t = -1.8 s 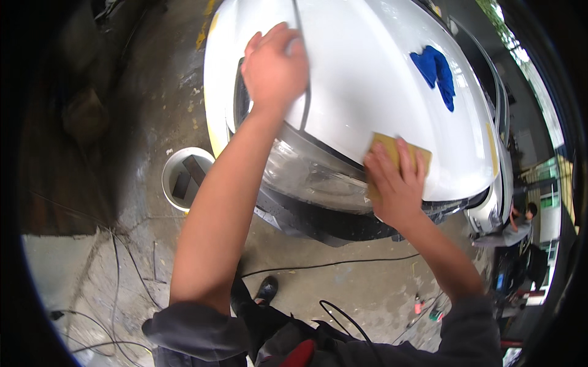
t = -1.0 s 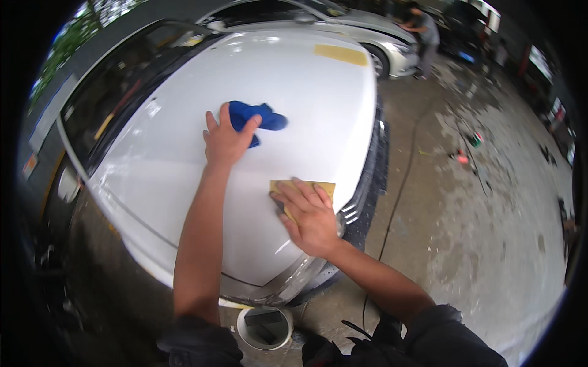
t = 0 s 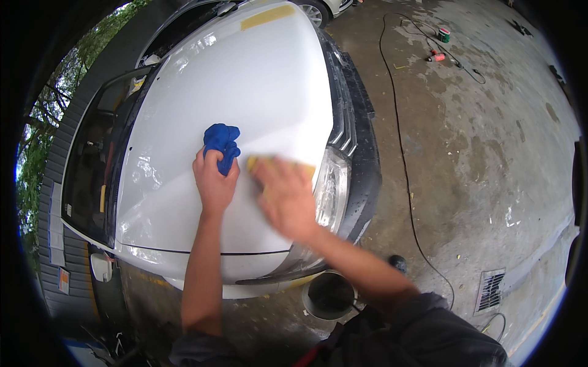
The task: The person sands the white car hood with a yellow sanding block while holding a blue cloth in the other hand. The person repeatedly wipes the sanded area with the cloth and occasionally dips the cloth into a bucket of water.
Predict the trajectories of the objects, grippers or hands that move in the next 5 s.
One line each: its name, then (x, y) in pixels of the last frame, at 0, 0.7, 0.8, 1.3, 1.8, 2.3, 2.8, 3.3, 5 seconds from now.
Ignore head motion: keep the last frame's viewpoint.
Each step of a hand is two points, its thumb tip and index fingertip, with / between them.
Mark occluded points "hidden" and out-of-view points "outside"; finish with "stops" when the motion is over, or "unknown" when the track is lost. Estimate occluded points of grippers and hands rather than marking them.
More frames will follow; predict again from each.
yellow sandpaper sheet: (283, 178) (284, 175) (280, 186) (299, 148) (313, 113) (300, 138) (269, 191) (283, 159) (303, 126)
right hand: (262, 186)/(261, 159) (261, 190)/(262, 162) (262, 195)/(262, 167) (279, 158)/(281, 131) (294, 134)/(299, 111) (271, 165)/(270, 139) (260, 203)/(253, 181) (270, 179)/(264, 158) (287, 153)/(318, 126)

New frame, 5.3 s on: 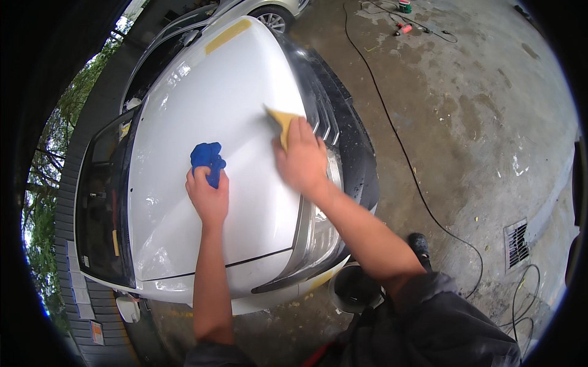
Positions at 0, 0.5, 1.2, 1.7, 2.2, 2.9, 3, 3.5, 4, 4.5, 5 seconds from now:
yellow sandpaper sheet: (288, 128) (285, 145) (283, 167) (291, 134) (284, 142) (277, 156) (279, 157) (279, 123) (277, 176) (291, 123) (282, 156)
right hand: (274, 156)/(295, 124) (276, 174)/(296, 139) (277, 190)/(293, 155) (279, 159)/(299, 132) (277, 167)/(296, 133) (277, 182)/(292, 142) (278, 176)/(293, 139) (279, 149)/(293, 121) (278, 184)/(290, 148) (283, 151)/(299, 125) (280, 185)/(295, 148)

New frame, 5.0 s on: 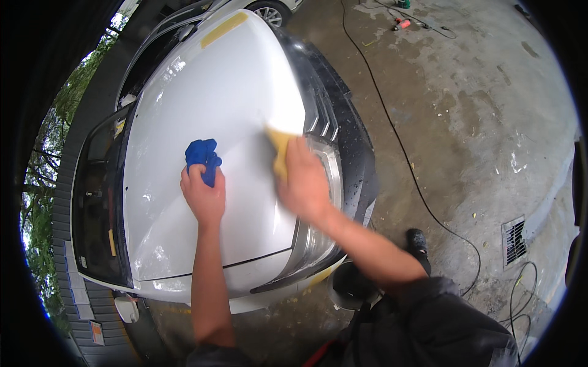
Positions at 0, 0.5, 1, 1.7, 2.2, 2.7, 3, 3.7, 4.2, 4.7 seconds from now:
yellow sandpaper sheet: (282, 150) (275, 181) (282, 160) (278, 172) (263, 162) (266, 156) (282, 138) (263, 155) (276, 132) (257, 146)
blue cloth: (203, 159) (201, 160) (203, 155) (203, 159) (205, 158) (220, 135) (180, 226) (177, 239) stops
left hand: (215, 171)/(203, 171) (215, 171)/(203, 171) (218, 166)/(206, 165) (217, 170)/(205, 169) (225, 166)/(197, 150) (228, 148)/(217, 143) (194, 228)/(179, 228) (188, 241)/(175, 246) stops
right hand: (280, 180)/(296, 142) (279, 198)/(296, 158) (281, 185)/(298, 145) (288, 192)/(284, 150) (282, 176)/(256, 153) (287, 171)/(253, 162) (295, 166)/(264, 150) (285, 165)/(258, 159) (296, 147)/(267, 140) (286, 151)/(253, 148)

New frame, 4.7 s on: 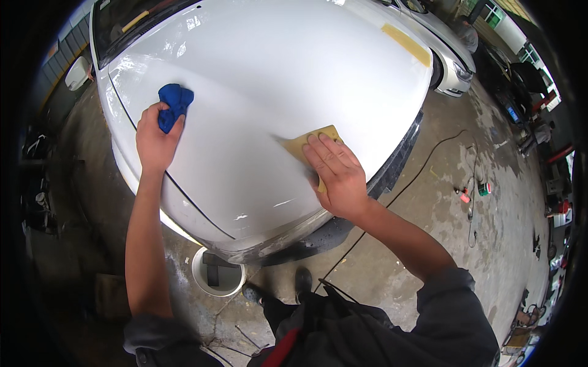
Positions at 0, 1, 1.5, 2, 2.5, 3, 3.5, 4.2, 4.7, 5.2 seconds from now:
yellow sandpaper sheet: (315, 153) (279, 137) (303, 145) (307, 147) (291, 136) (280, 122) (264, 109) (280, 157) (212, 123) (299, 173)
right hand: (322, 183)/(312, 153) (290, 161)/(279, 136) (310, 161)/(294, 135) (318, 166)/(298, 138) (304, 153)/(284, 128) (295, 141)/(277, 120) (283, 133)/(264, 111) (294, 182)/(277, 157) (225, 140)/(211, 119) (284, 211)/(258, 178)

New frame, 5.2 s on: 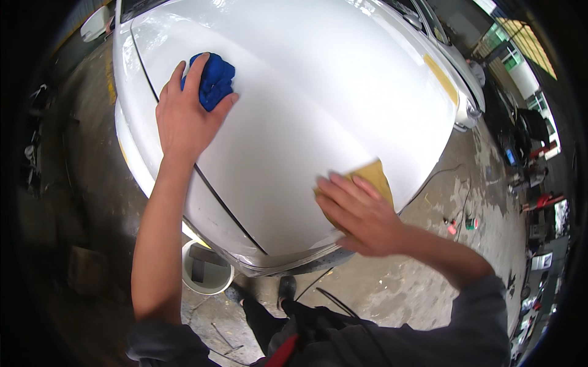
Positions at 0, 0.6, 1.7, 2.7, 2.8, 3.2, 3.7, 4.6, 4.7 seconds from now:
yellow sandpaper sheet: (356, 195) (346, 135) (348, 165) (377, 193) (348, 158) (337, 198) (326, 193) (246, 142) (250, 166)
blue cloth: (212, 80) (329, 92) (186, 82) (186, 83) (189, 83) (184, 85) (176, 84) (182, 77) (174, 82)
left hand: (226, 90)/(207, 62) (318, 96)/(311, 78) (196, 93)/(184, 71) (196, 94)/(182, 73) (197, 93)/(184, 72) (192, 94)/(176, 74) (188, 94)/(172, 74) (194, 83)/(176, 68) (191, 85)/(173, 70)
right hand: (328, 230)/(311, 190) (300, 171)/(292, 135) (341, 189)/(324, 166) (364, 209)/(346, 191) (335, 184)/(318, 157) (319, 236)/(294, 198) (307, 231)/(285, 189) (223, 177)/(203, 138) (240, 204)/(215, 162)

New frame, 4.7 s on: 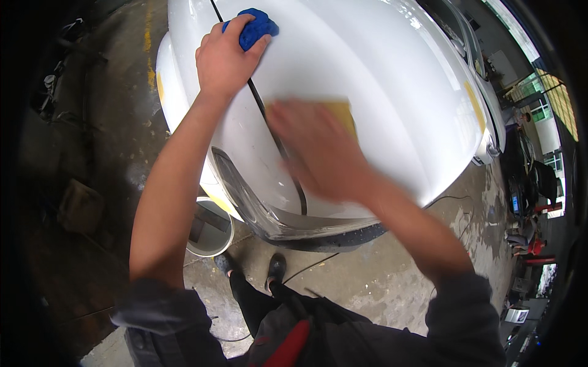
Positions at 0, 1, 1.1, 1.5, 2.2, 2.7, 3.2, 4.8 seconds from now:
yellow sandpaper sheet: (314, 127) (313, 137) (339, 183) (322, 147) (333, 152) (314, 119) (325, 136) (355, 159)
blue cloth: (254, 28) (250, 26) (251, 26) (253, 27) (263, 25) (253, 30) (268, 19) outside
left hand: (272, 36)/(256, 18) (270, 31)/(250, 16) (265, 34)/(245, 20) (267, 35)/(249, 18) (274, 36)/(258, 16) (270, 40)/(255, 20) (270, 33)/(268, 16) (258, 1)/outside
right hand: (291, 161)/(281, 113) (282, 161)/(277, 117) (305, 207)/(295, 163) (290, 176)/(283, 129) (315, 192)/(295, 147) (283, 142)/(278, 97) (281, 133)/(305, 98) (346, 125)/(379, 134)

